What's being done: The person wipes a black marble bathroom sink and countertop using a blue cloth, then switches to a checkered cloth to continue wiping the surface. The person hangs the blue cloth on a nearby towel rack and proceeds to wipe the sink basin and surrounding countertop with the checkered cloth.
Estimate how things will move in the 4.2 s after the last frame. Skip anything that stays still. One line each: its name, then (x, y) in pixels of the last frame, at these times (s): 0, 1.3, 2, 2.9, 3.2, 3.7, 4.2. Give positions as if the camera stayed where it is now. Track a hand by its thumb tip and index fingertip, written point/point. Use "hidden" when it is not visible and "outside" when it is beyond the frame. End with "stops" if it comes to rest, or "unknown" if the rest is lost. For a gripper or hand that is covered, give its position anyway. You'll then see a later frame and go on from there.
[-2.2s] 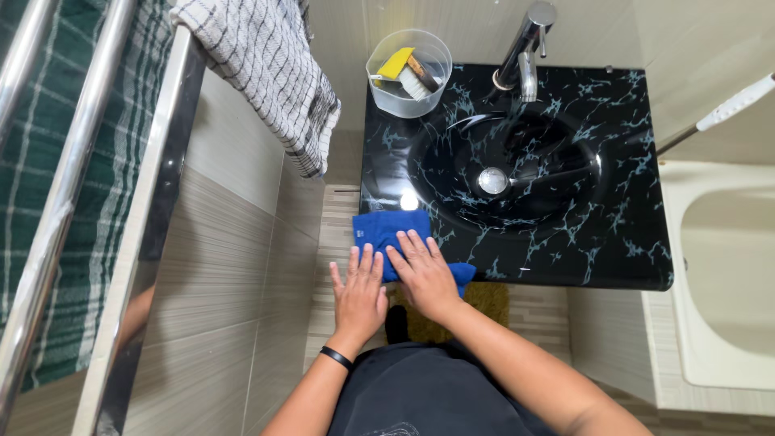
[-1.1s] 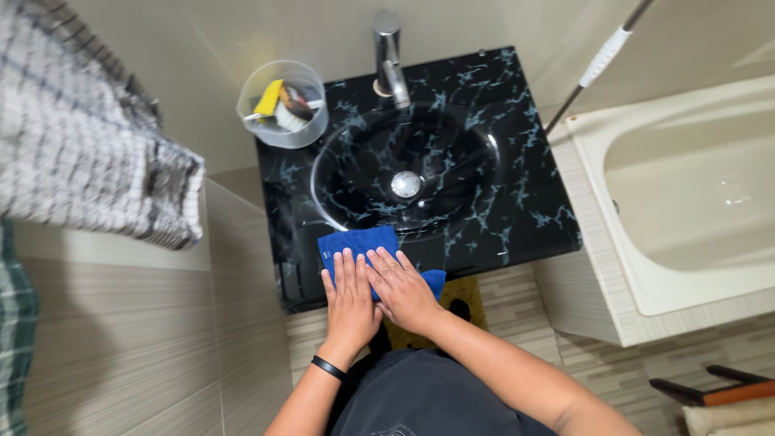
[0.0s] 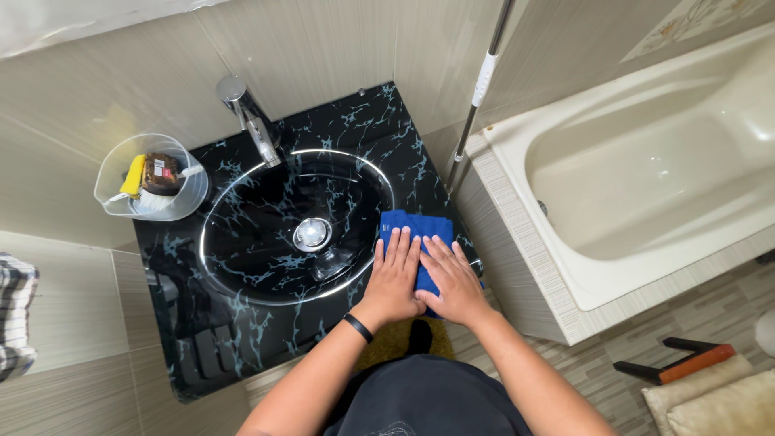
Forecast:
blue cloth: (418, 252) (381, 265) (281, 294) (203, 275) (205, 276) (198, 266) (189, 234)
clear plastic container with brushes: (151, 178) (151, 178) (151, 178) (151, 178) (163, 173) (136, 174) (105, 181)
left hand: (419, 300)/(414, 237) (376, 289)/(347, 252) (280, 320)/(249, 269) (160, 226)/(136, 216) (150, 193)/(138, 198) (134, 204)/(136, 197) (104, 215)/(111, 207)
right hand: (418, 295)/(421, 249) (355, 273)/(354, 247) (261, 302)/(261, 269) (190, 290)/(169, 262) (186, 289)/(166, 261) (181, 278)/(161, 250) (168, 241)/(155, 211)

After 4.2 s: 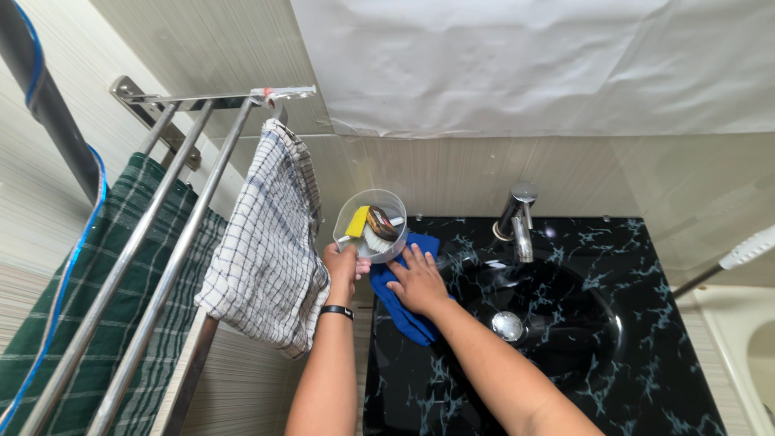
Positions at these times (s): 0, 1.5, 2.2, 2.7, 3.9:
blue cloth: (404, 286) (466, 277) (520, 260) (549, 257) (572, 304)
clear plastic container with brushes: (371, 225) (405, 236) (396, 240) stops
left hand: (351, 248)/(354, 243) (387, 257)/(382, 248) (428, 280)/(395, 266) (521, 305)/(511, 273) (548, 360)/(535, 343)
right hand: (389, 286)/(388, 258) (443, 284)/(473, 261) (510, 264)/(537, 230) (535, 253)/(571, 232) (561, 325)/(588, 279)

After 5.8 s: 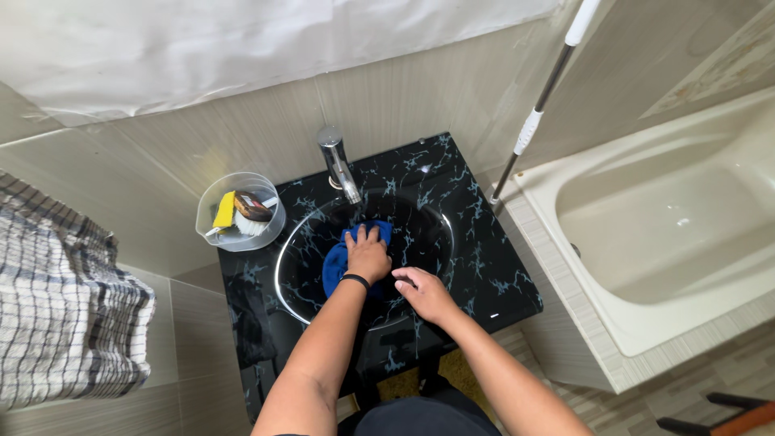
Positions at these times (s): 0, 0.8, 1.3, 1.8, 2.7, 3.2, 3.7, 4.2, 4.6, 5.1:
blue cloth: (354, 254) (386, 301) (377, 261) (392, 271) (461, 264) (444, 227) (427, 174) (447, 179) (468, 207) (492, 255)
left hand: (387, 258)/(383, 243) (386, 290)/(381, 287) (376, 279)/(367, 248) (391, 288)/(380, 277) (459, 287)/(456, 246) (457, 282)/(443, 242) (459, 242)/(448, 204) (470, 240)/(456, 207) (481, 280)/(473, 244) (490, 337)/(491, 297)
right hand: (399, 284)/(395, 273) (396, 287)/(392, 275) (401, 284)/(398, 271) (403, 287)/(398, 276) (450, 273)/(457, 242) (443, 232)/(448, 200) (429, 175)/(437, 149) (448, 179)/(467, 155) (469, 209)/(490, 195) (494, 262)/(518, 244)

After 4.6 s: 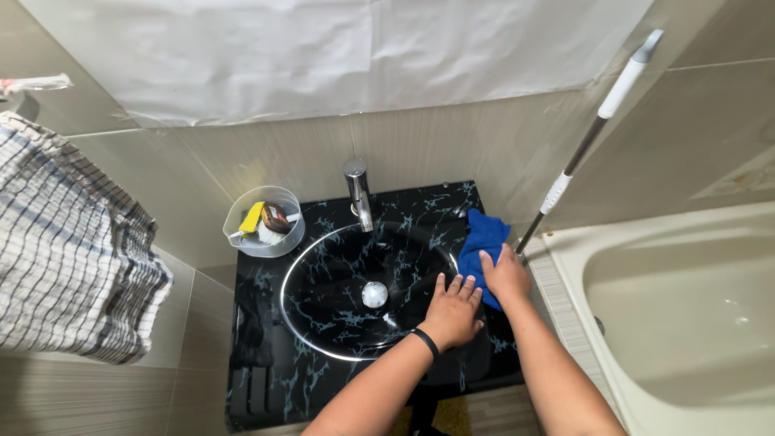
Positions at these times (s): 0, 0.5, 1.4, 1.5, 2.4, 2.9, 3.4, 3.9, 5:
blue cloth: (482, 251) (497, 303) (407, 352) (389, 356) (261, 394) (299, 358) (371, 355) (400, 333) (400, 325)
left hand: (479, 325)/(478, 287) (476, 386)/(486, 345) outside/(385, 411) outside/(368, 416) outside/(240, 431) (306, 427)/(292, 378) (362, 378)/(352, 333) (391, 340)/(379, 320) (393, 334)/(381, 317)
right hand: (482, 253)/(506, 243) (496, 310)/(525, 297) (399, 381)/(421, 349) (380, 390)/(398, 354) outside/(252, 391) (300, 406)/(305, 360) (356, 357)/(369, 329) (386, 322)/(396, 323) (385, 322)/(392, 314)

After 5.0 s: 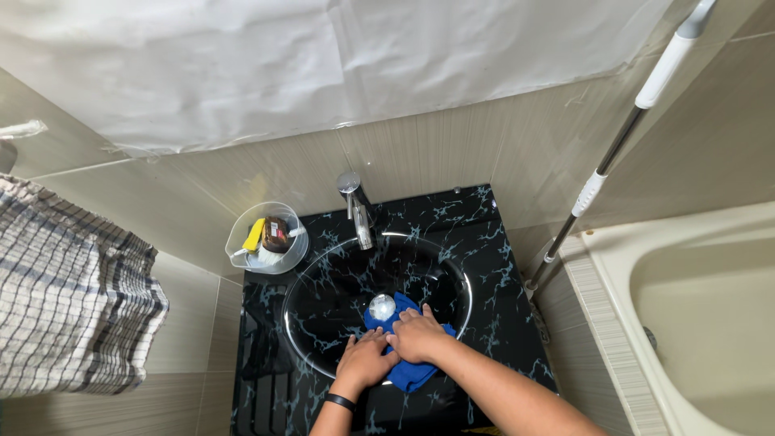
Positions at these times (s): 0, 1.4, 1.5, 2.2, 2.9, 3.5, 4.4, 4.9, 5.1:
left hand: (399, 353)/(387, 332) (405, 343)/(392, 329) (404, 344)/(392, 330) (389, 324)/(382, 326) (413, 362)/(400, 337) (414, 343)/(399, 340) (402, 338)/(390, 320) (415, 350)/(402, 324) (418, 355)/(413, 322)
right hand: (390, 339)/(400, 329) (393, 328)/(397, 312) (393, 329)/(396, 312) (392, 314)/(390, 299) (399, 295)/(397, 303) (408, 288)/(397, 300) (399, 295)/(392, 301) (402, 298)/(399, 302) (406, 296)/(400, 301)

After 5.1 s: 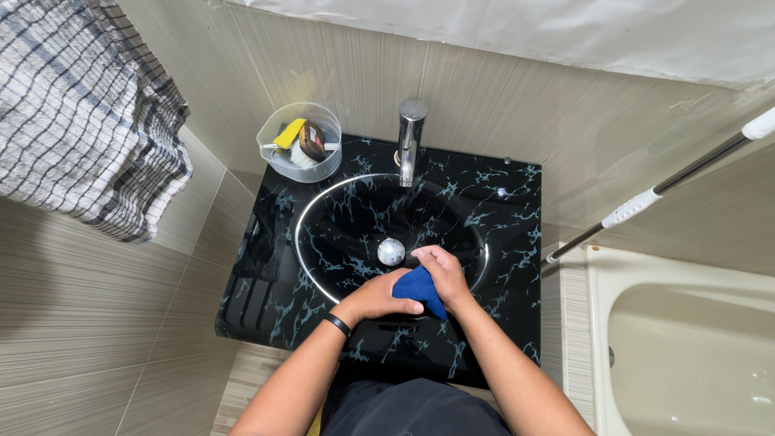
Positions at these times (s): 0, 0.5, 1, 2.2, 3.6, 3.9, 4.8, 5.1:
blue cloth: (418, 289) (418, 290) (420, 291) (415, 279) (395, 286) (404, 277) (399, 258) (404, 256)
left hand: (419, 311)/(420, 279) (417, 313)/(407, 294) (420, 312)/(408, 292) (405, 292)/(401, 267) (384, 281)/(386, 269) (394, 279)/(392, 274) (415, 274)/(403, 269) (405, 284)/(407, 272)
right hand: (422, 253)/(413, 256) (420, 254)/(412, 255) (422, 253)/(413, 253) (448, 237)/(433, 235) (382, 311)/(387, 264) (409, 292)/(407, 260) (411, 247)/(409, 240) (412, 261)/(409, 236)

